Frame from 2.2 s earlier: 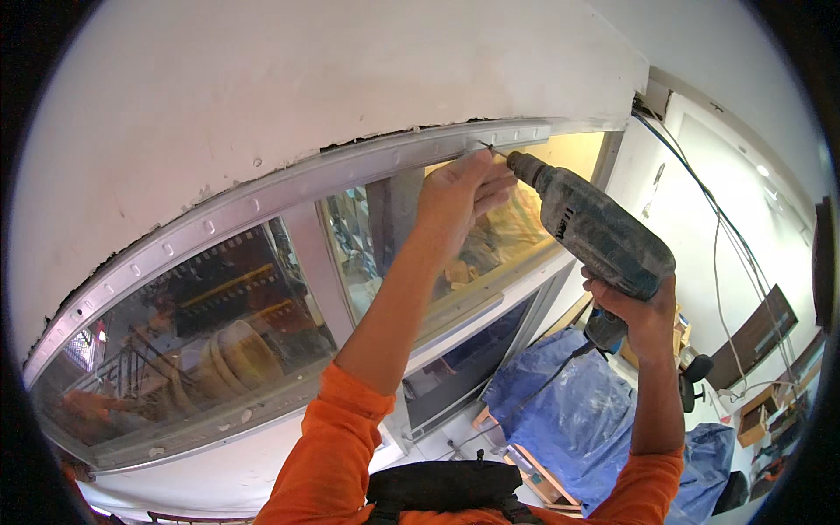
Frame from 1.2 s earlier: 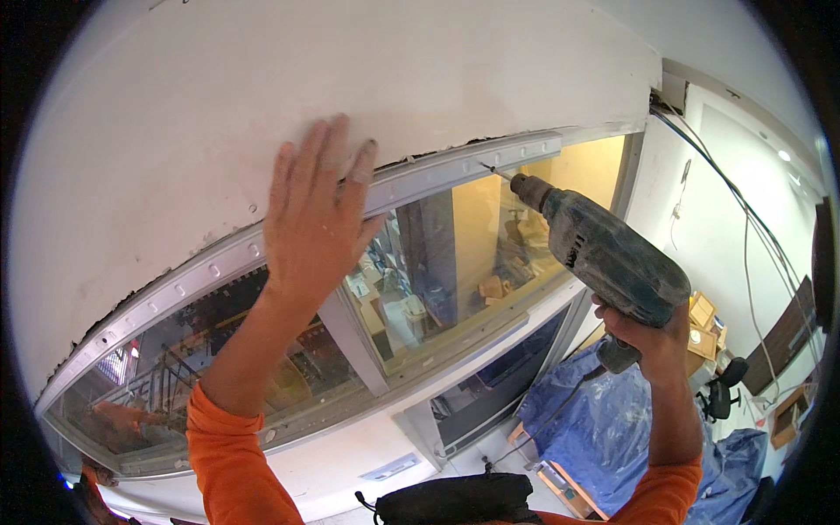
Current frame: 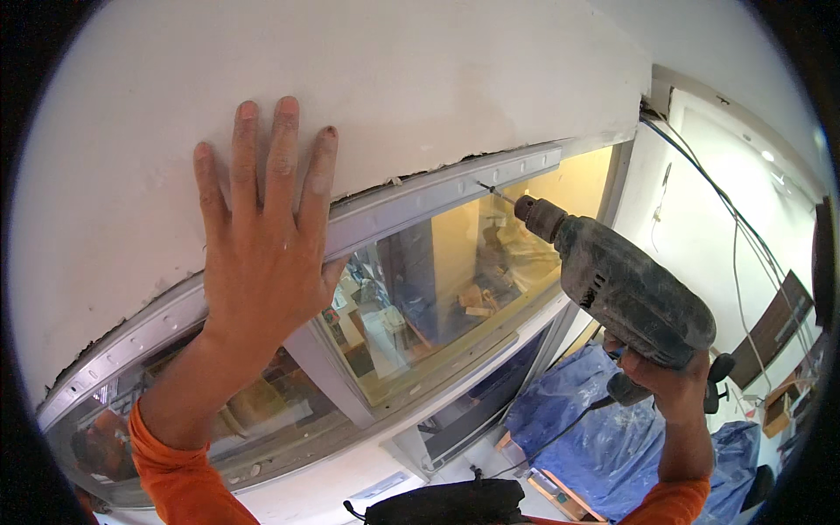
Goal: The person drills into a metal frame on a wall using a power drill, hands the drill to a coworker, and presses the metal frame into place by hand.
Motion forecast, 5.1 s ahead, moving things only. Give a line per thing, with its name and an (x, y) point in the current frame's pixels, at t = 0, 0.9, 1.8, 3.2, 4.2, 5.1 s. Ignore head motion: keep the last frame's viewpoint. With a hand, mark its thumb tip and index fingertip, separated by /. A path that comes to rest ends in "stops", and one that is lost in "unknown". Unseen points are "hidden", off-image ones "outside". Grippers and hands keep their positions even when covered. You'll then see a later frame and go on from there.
dusty dark gray corded power drill: (631, 290) (635, 289) (640, 289) (645, 281) stops
right hand: (624, 361)/(643, 297) (627, 360)/(642, 296) (625, 360)/(639, 315) (631, 356)/(655, 306) (635, 361)/(662, 309) (635, 346)/(661, 295)

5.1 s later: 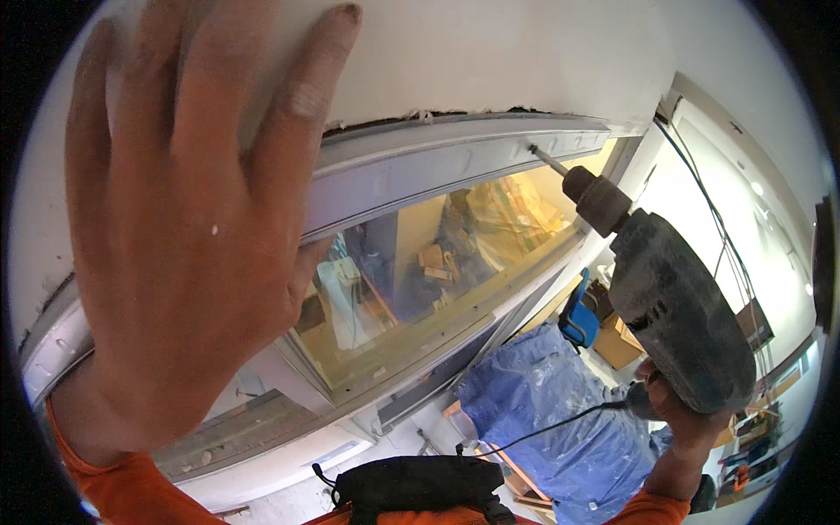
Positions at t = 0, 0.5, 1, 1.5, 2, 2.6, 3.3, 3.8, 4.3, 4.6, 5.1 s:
dusty dark gray corded power drill: (680, 310) (695, 307) (698, 302) (681, 299) (673, 308) (663, 317) (665, 318) (668, 319) (676, 320) (676, 326) (668, 311)
left hand: (259, 216)/(348, 39) (294, 221)/(385, 80) (296, 202)/(398, 53) (282, 191)/(370, 36) (271, 201)/(344, 59) (466, 290)/(447, 261) (469, 178)/(459, 177) (464, 182)/(432, 155) (481, 186)/(461, 163) (483, 190)/(438, 149) (479, 190)/(461, 162)
right hand: (657, 376)/(687, 322) (675, 373)/(727, 331) (656, 383)/(689, 341) (650, 382)/(682, 332) (659, 367)/(710, 283) (652, 376)/(701, 291) (649, 378)/(700, 294) (648, 384)/(696, 302) (656, 367)/(702, 303) (654, 371)/(706, 311) (678, 349)/(718, 292)

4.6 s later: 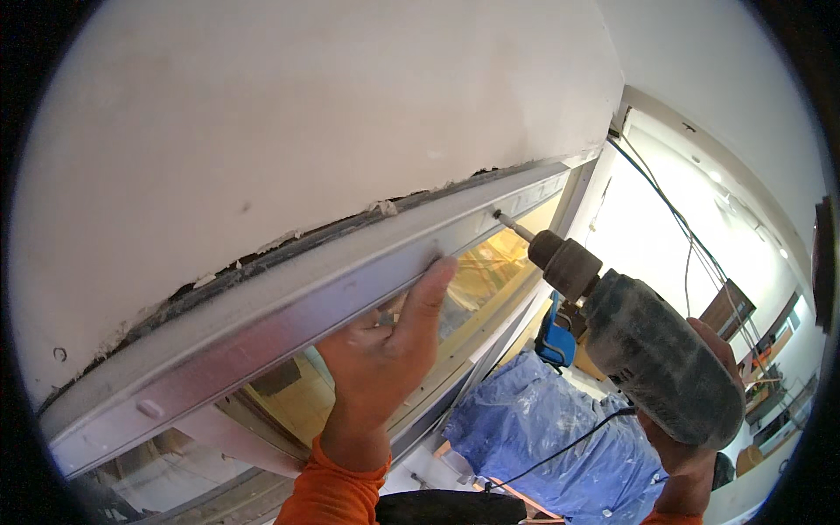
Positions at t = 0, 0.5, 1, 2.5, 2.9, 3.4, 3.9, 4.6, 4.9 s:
dusty dark gray corded power drill: (654, 352) (644, 345) (655, 333) (563, 341) (548, 446) (522, 484) (508, 504) (492, 507) (505, 498)
left hand: (445, 266)/(396, 229) (442, 267)/(421, 240) (448, 274)/(402, 240) (413, 239)/(394, 232) (411, 228)/(401, 234) (395, 226)/(391, 220) (380, 232)/(371, 215) (442, 219)/(431, 198) (341, 363)/(364, 326)
right hand: (638, 397)/(682, 331) (659, 376)/(692, 320) (675, 361)/(700, 308) (554, 408)/(569, 357) (546, 489)/(542, 453) (524, 512)/(519, 487) outside/(503, 508) outside/(493, 516) (510, 519)/(502, 502)

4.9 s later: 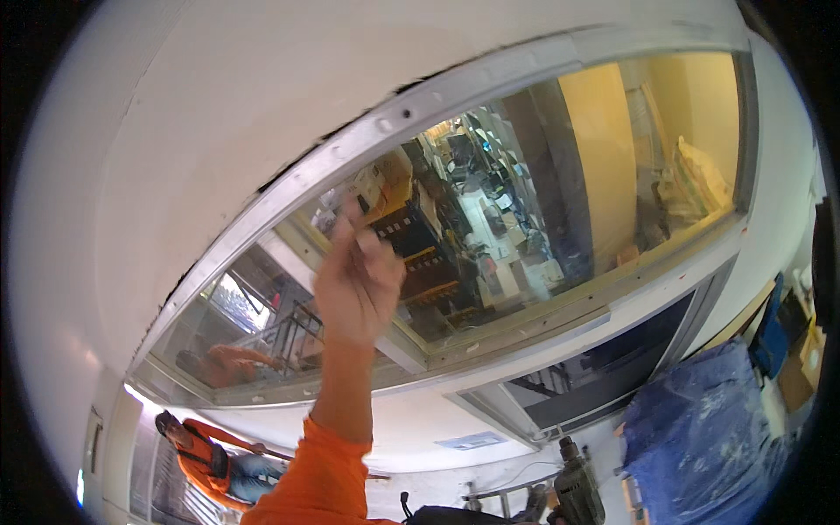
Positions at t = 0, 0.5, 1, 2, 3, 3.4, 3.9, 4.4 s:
dusty dark gray corded power drill: (577, 492) (573, 457) (547, 405) (464, 498) (351, 466) (332, 464) stops
left hand: (344, 235)/(367, 215) (422, 448)/(428, 460) (456, 395)/(489, 364) (445, 478)/(457, 486) (380, 498)/(349, 480) (350, 481)/(335, 466) stops
right hand: (560, 517)/(573, 495) (554, 504)/(564, 464) (520, 465)/(537, 416) (472, 506)/(472, 483) (337, 471)/(342, 465) (318, 456)/(328, 458) stops

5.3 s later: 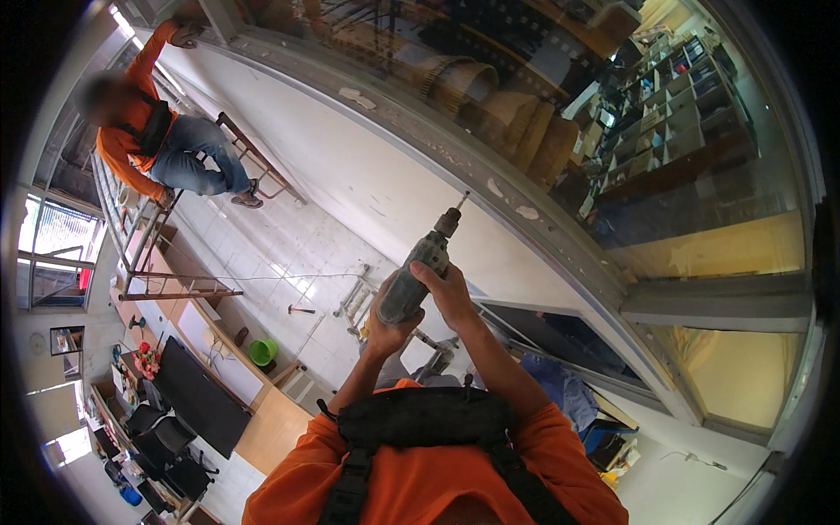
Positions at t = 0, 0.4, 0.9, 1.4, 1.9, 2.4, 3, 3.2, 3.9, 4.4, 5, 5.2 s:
dusty dark gray corded power drill: (415, 276) (398, 271) (411, 274) (413, 272) (411, 271) (407, 274) (402, 279) (400, 278) (398, 281) (397, 285) (394, 287) (384, 299)
left hand: (422, 313)/(407, 276) (416, 307)/(410, 286) (425, 301)/(418, 286) (419, 302)/(413, 289) (416, 302)/(409, 287) (412, 303)/(406, 289) (409, 306)/(403, 291) (407, 306)/(400, 292) (404, 309)/(398, 291) (402, 311)/(398, 292) (396, 314)/(394, 292) (383, 322)/(383, 299)
right hand: (415, 265)/(413, 265) (419, 270)/(425, 264) (560, 262)/(572, 266) (551, 260)/(566, 268) (552, 259)/(566, 269) (553, 258)/(565, 269) (474, 200)/(459, 200) (469, 198)/(453, 197) (466, 200)/(453, 199) (464, 201)/(452, 200) (460, 202)/(451, 202) (454, 203)/(449, 207)

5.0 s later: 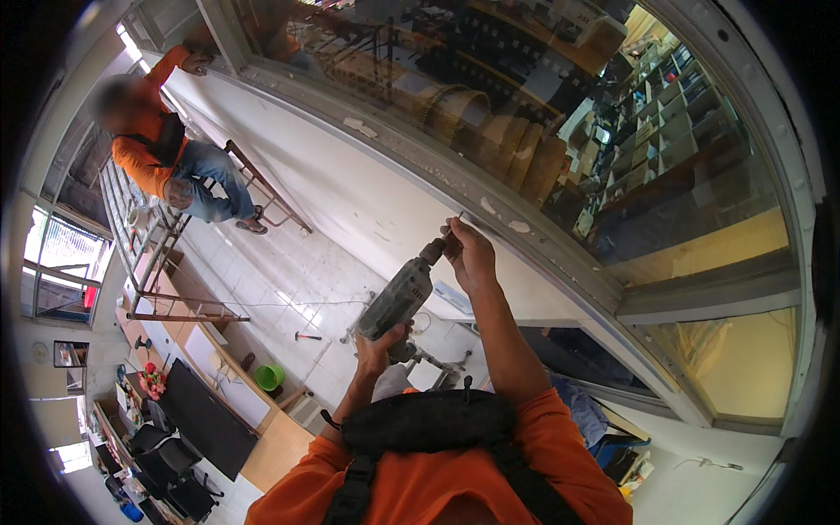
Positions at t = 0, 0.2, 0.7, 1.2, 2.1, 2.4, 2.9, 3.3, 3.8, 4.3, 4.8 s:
dusty dark gray corded power drill: (396, 299) (388, 310) (287, 303) (194, 248) (157, 200) (160, 128) stops
left hand: (400, 329)/(398, 309) (388, 336)/(387, 316) (300, 313)/(314, 302) (215, 237)/(224, 228) (168, 224)/(176, 215) (189, 226)/(199, 218) (328, 365)/(330, 364) (364, 343)/(363, 344) (386, 361)/(385, 364) (384, 390)/(383, 391) (395, 363)/(391, 361)
right hand: (456, 222)/(448, 222) (452, 223)/(446, 228) (462, 316)/(466, 325) (495, 367)/(499, 374) (503, 361)/(504, 368) (541, 295)/(543, 289) (554, 255)/(560, 254) (559, 255)/(567, 253) (605, 346)/(595, 345) (623, 333)/(610, 329) (630, 330)/(610, 326)

